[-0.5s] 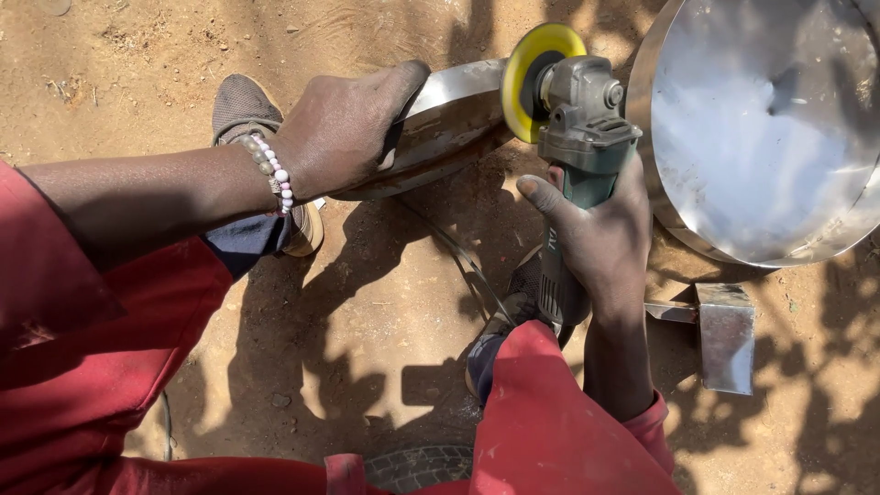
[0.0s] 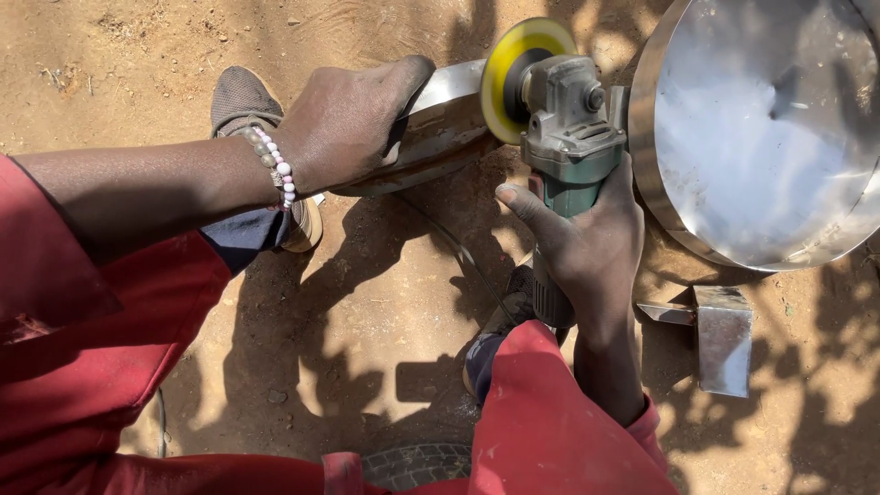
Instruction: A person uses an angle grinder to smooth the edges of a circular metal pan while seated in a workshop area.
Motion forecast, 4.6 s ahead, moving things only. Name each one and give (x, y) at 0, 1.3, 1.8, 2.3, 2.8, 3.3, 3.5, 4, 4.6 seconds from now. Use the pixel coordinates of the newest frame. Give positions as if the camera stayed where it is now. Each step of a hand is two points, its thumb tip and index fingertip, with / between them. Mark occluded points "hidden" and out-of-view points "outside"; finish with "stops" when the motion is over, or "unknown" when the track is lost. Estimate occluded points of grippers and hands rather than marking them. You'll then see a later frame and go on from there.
shallow round metal pan with rusty interior: (429, 129) (430, 122) (432, 120) (430, 119) (398, 89) (379, 90) (377, 86) (425, 101) (427, 115)
green angle grinder with yellow disc: (564, 172) (535, 158) (549, 200) (542, 207) (551, 227) (534, 228) (529, 230) (535, 240) (548, 238)
left hand: (396, 134)/(410, 93) (400, 115)/(406, 77) (397, 122)/(401, 86) (395, 124)/(399, 85) (320, 59)/(342, 9) (362, 31)/(319, 28) (299, 29)/(296, 60) (383, 31)/(354, 53) (393, 49)/(373, 57)
right hand: (504, 186)/(565, 160) (479, 179)/(545, 161) (548, 161)/(550, 166) (548, 167)/(530, 189) (554, 193)/(528, 220) (531, 198)/(528, 204) (523, 202)/(527, 204) (532, 214)/(533, 202) (532, 237)/(515, 217)

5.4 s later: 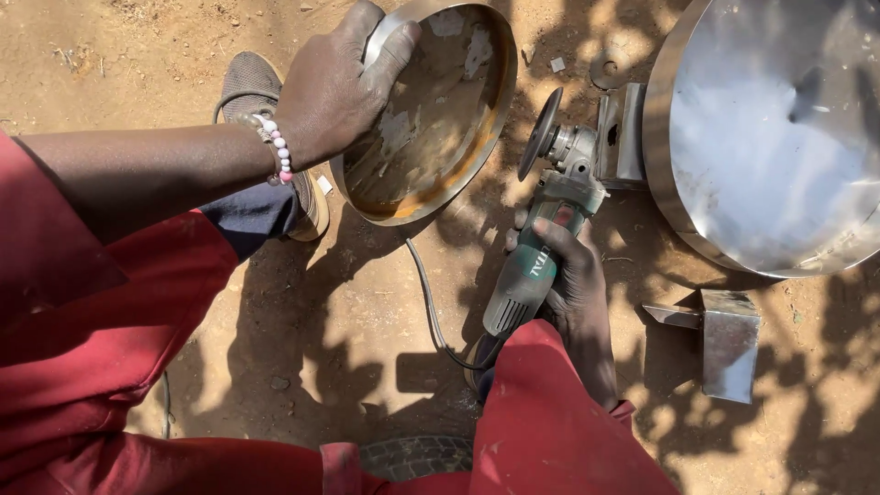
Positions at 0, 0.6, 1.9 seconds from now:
shallow round metal pan with rusty interior: (424, 113) (431, 118) (438, 127)
green angle grinder with yellow disc: (547, 237) (552, 193) (566, 189)
left hand: (410, 35)/(377, 54) (420, 66)/(393, 64) (424, 94)/(404, 80)
right hand: (536, 224)/(545, 200) (559, 160)/(545, 170) (550, 160)/(569, 149)

